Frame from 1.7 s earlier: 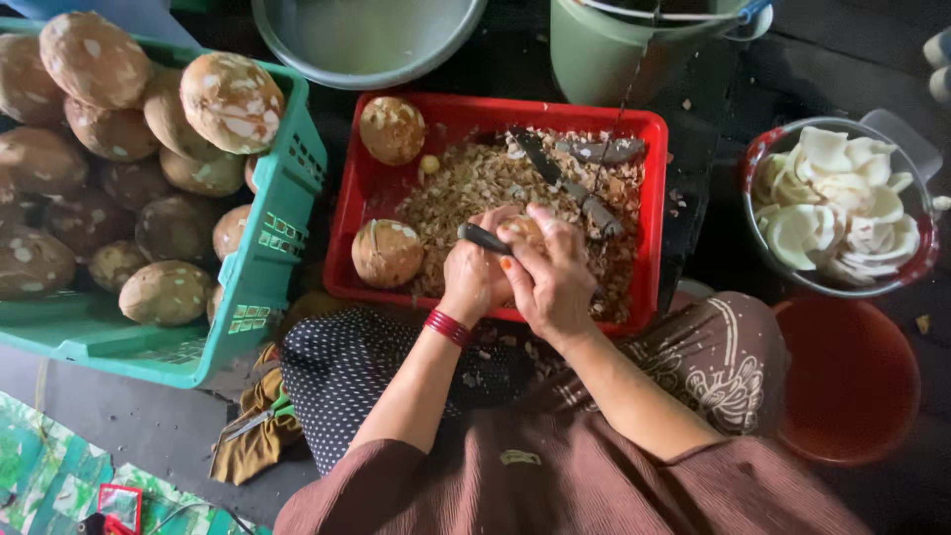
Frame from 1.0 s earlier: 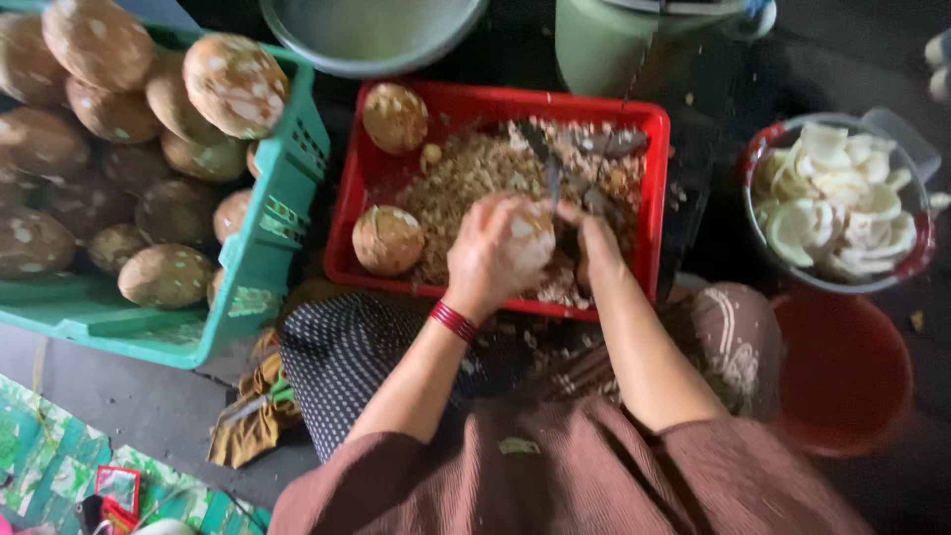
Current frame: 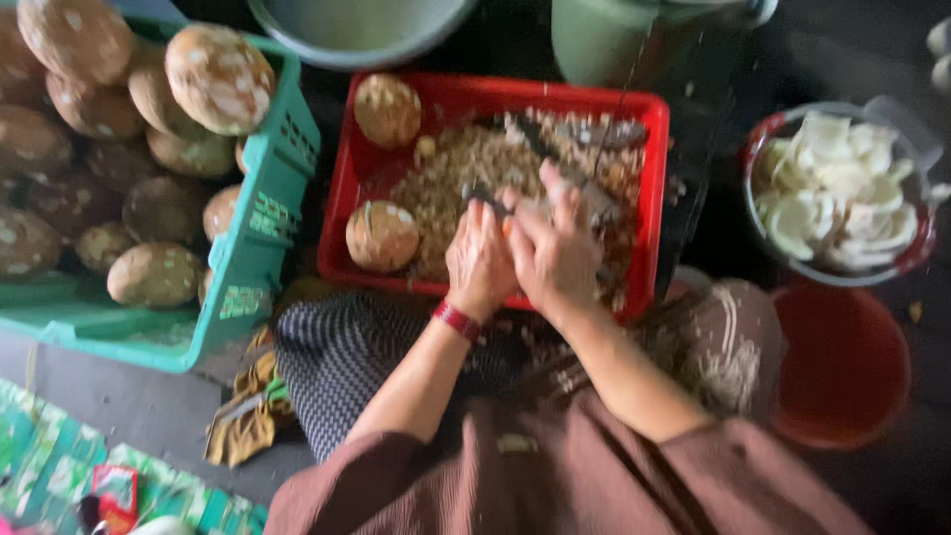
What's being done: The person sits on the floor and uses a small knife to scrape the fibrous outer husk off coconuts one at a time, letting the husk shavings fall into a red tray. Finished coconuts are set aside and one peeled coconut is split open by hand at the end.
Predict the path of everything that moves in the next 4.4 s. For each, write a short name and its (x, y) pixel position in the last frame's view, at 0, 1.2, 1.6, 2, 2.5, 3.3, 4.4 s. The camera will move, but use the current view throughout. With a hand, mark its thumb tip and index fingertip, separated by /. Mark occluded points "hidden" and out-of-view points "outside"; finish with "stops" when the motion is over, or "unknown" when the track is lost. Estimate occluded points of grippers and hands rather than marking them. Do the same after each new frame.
peeled coconut: (514, 238) (518, 231) (518, 232) (505, 228) (513, 225) (448, 187) (455, 177)
small black-handled peeling knife: (489, 202) (534, 193) (536, 180) (549, 191) (558, 212) (573, 252) (573, 252)
large knife with grey handle: (560, 163) (560, 163) (560, 163) (560, 163) (560, 163) (560, 156) (482, 208)
left hand: (530, 238)/(504, 194) (540, 261)/(510, 193) (542, 263)/(514, 193) (521, 243)/(493, 188) (538, 252)/(506, 183) (392, 180)/(445, 158) (400, 163)/(442, 144)
right hand: (534, 203)/(536, 196) (542, 204)/(524, 201) (536, 202)/(526, 200) (557, 189)/(534, 191) (538, 205)/(530, 193) (586, 178)/(573, 167) (522, 247)/(511, 253)

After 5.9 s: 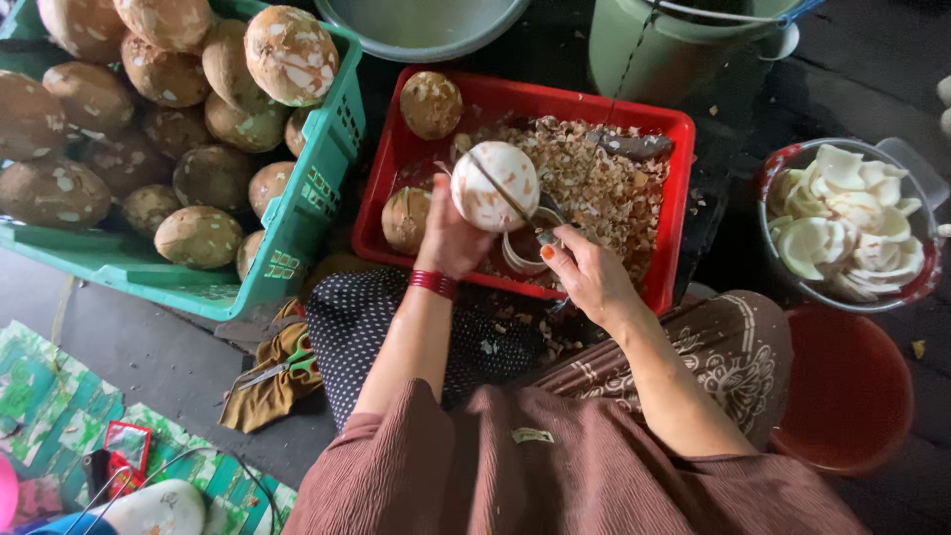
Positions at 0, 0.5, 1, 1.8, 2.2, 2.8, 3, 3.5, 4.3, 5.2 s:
peeled coconut: (495, 186) (495, 194) (549, 181) (538, 141) (521, 139) (484, 159) (488, 174) (501, 178) (448, 155) (450, 165)
large knife with grey handle: (525, 217) (525, 209) (573, 174) (633, 174) (594, 179) (541, 182) (613, 180) (507, 197) (507, 180) (487, 119)
left hand: (448, 181)/(489, 162) (504, 215)/(478, 157) (503, 217)/(464, 167) (574, 150)/(596, 108) (542, 167)/(524, 98) (428, 141)/(483, 134) (437, 158)/(470, 148) (485, 176)/(474, 154) (423, 157)/(438, 127) (419, 157)/(437, 135)
right hand: (547, 246)/(550, 237) (546, 243)/(554, 255) (580, 221)/(571, 231) (639, 216)/(628, 229) (608, 214)/(594, 223) (568, 230)/(556, 230) (561, 231)/(558, 212) (526, 236)/(540, 221) (527, 217)/(523, 225) (473, 210)/(488, 126)

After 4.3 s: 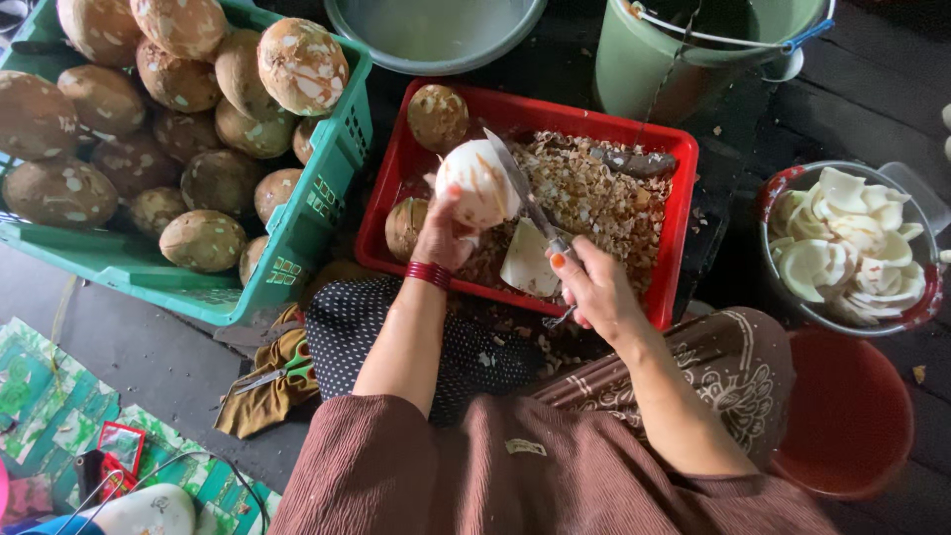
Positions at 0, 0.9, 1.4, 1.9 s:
peeled coconut: (478, 184) (480, 195) (479, 174) (452, 153)
large knife with grey handle: (532, 208) (512, 146) stops
left hand: (455, 187)/(468, 155) (451, 187)/(467, 164) (448, 191)/(472, 141) (403, 120)/(435, 93)
right hand: (561, 252)/(554, 258) (506, 242)/(527, 162) (533, 201)/(512, 145) (485, 158)/(477, 154)

